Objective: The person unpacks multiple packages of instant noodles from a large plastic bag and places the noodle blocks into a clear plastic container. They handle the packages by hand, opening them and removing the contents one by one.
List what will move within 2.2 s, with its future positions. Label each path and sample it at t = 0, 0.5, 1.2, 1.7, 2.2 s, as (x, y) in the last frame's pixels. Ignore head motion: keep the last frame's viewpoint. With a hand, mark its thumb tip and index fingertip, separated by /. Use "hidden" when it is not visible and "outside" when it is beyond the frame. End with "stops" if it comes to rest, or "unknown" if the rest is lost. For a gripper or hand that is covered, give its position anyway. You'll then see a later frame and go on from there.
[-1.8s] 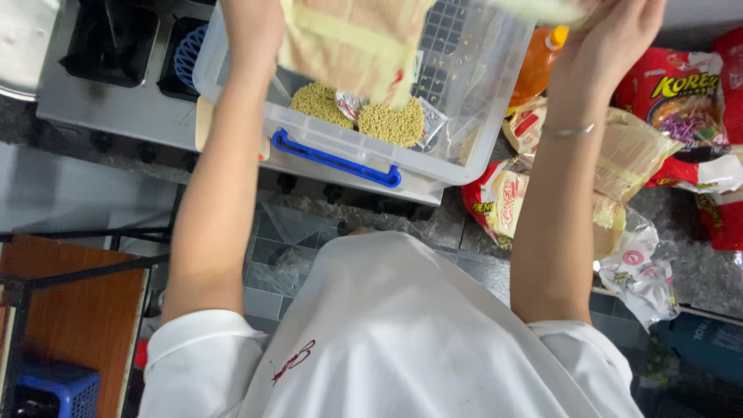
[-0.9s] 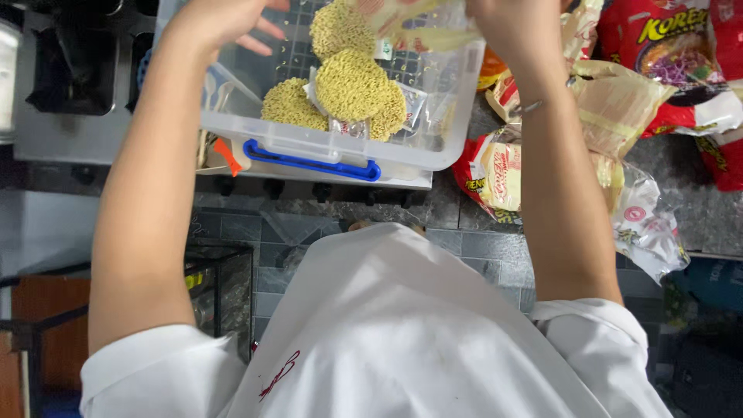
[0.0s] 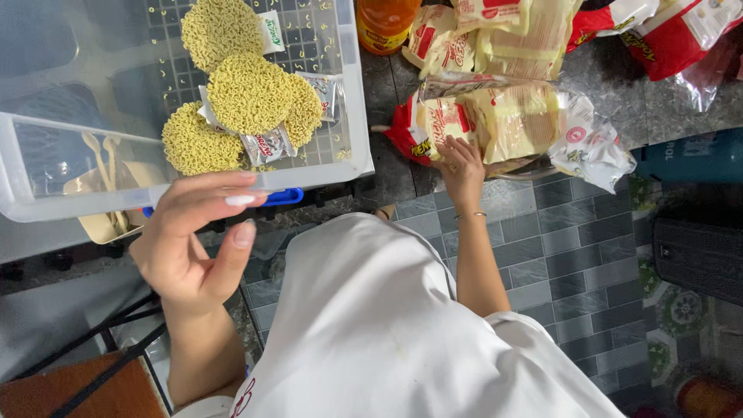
cream Koreno noodle packet: (493, 122) (443, 128) outside outside (116, 38)
left hand: (252, 213)/(235, 196) (360, 183)/(329, 80) (33, 166)/outside (91, 90)/(69, 83) outside
right hand: (440, 162)/(443, 145) (539, 120)/(539, 103) (91, 158)/(77, 120) (71, 87)/(61, 67) outside

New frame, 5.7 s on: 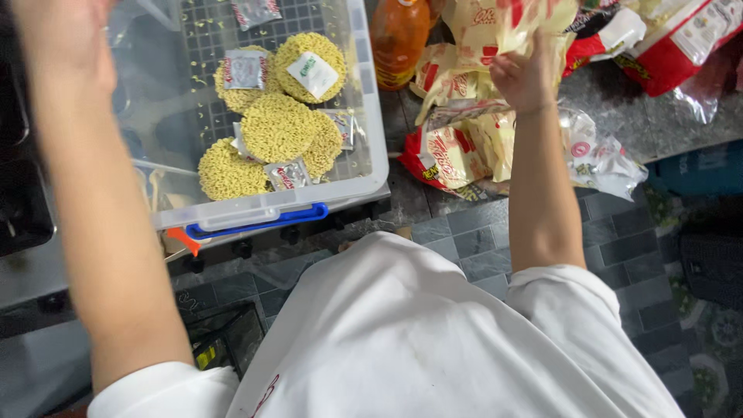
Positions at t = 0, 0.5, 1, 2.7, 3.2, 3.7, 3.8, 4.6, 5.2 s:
cream Koreno noodle packet: (534, 23) (443, 32) stops
cream Koreno noodle packet: (497, 142) (512, 133) (416, 82) hidden (157, 31) (200, 63) (210, 79) (170, 117) (162, 111)
left hand: outside (385, 190)/(387, 165) (413, 114)/(387, 11) unknown
right hand: (543, 30)/(509, 43) (514, 134)/(520, 113) (483, 53)/(499, 9) unknown

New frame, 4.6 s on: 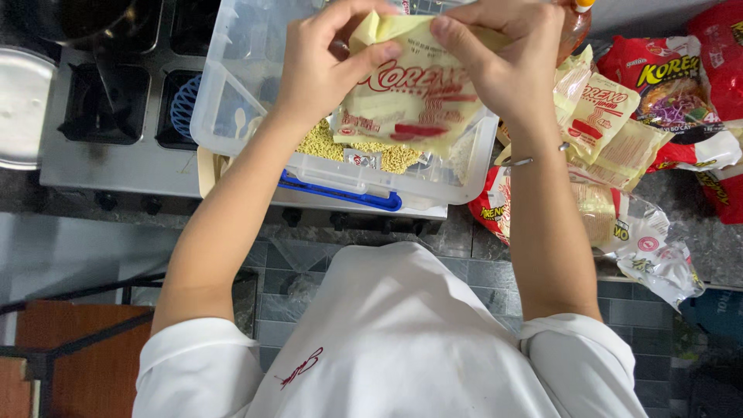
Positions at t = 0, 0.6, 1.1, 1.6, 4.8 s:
cream Koreno noodle packet: (412, 87) (420, 83) (419, 95) (427, 108) hidden
left hand: (397, 45)/(390, 19) (366, 17)/(372, 12) (409, 66)/(408, 42) (421, 68)/(430, 33) unknown
right hand: (438, 26)/(444, 20) (473, 37)/(477, 31) (478, 47)/(478, 50) (462, 47)/(462, 45) (679, 238)/(668, 217)

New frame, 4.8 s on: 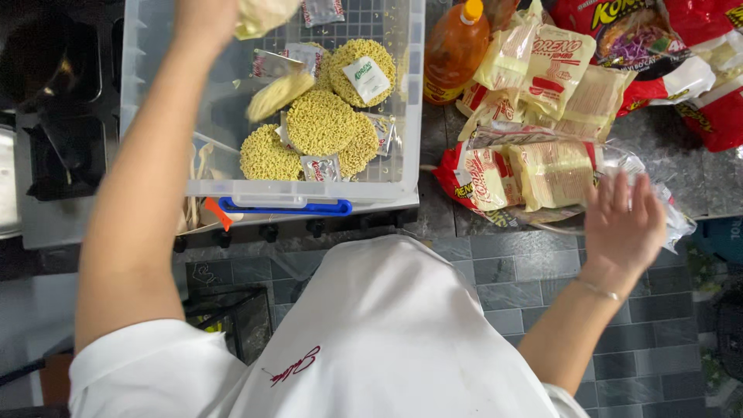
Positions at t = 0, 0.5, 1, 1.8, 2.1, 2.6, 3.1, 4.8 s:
cream Koreno noodle packet: hidden (242, 8) hidden hidden hidden (494, 108) stops
cream Koreno noodle packet: (553, 174) (553, 174) (559, 172) (471, 42) (202, 53) (190, 41) (247, 69) (194, 32)
right hand: (649, 193)/(638, 173) (616, 255)/(607, 246) (519, 188)/(526, 186) (529, 61)/(548, 47) (353, 22)/(348, 5) outside outside/(277, 5) (266, 25)/outside

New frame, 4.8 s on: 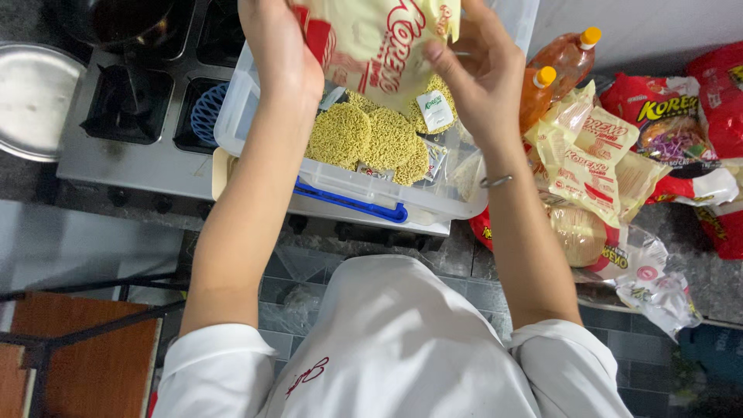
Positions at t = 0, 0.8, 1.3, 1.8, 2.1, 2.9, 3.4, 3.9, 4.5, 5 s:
cream Koreno noodle packet: (377, 44) (422, 82) (422, 78) (422, 78) (392, 70) outside outside outside hidden hidden
round yellow noodle block: hidden hidden hidden hidden hidden outside (489, 11) (589, 30) hidden hidden
left hand: outside (427, 54)/(409, 18) unknown
right hand: (430, 50)/(451, 4) (445, 37)/(452, 33) (445, 34)/(448, 30) (513, 10)/(509, 15) (437, 23)/(419, 14) (570, 140)/(557, 130) (672, 276)/(666, 271) (578, 206)/(580, 200) unknown

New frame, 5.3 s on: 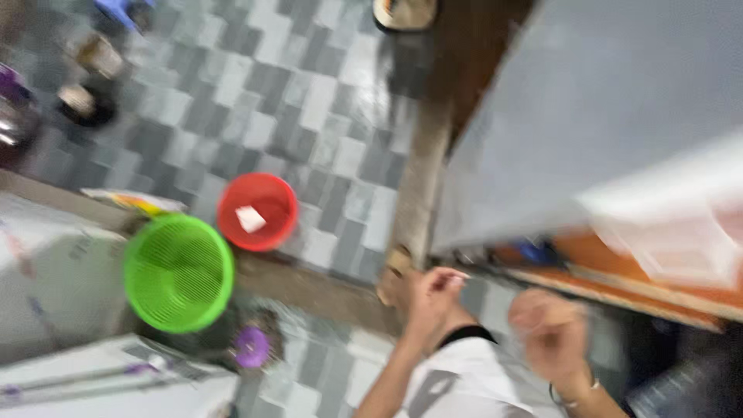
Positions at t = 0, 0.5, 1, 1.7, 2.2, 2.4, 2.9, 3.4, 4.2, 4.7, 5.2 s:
left hand: (458, 280)/(463, 277) (340, 216)/(343, 212) (345, 140)/(348, 137) (502, 78)/(506, 80) (592, 104)/(593, 108) (595, 108)/(594, 114) (587, 105)/(587, 111) (627, 93)/(623, 100) (651, 121)/(650, 128) outside outside
right hand: (550, 323)/(540, 330) (518, 226)/(523, 226) (559, 175)/(566, 180) (605, 225)/(600, 233) (592, 346)/(594, 345) (597, 351)/(597, 351) (644, 303)/(644, 306) (609, 274)/(609, 279) (559, 293)/(552, 295) (613, 292)/(604, 292) (629, 267)/(619, 270)

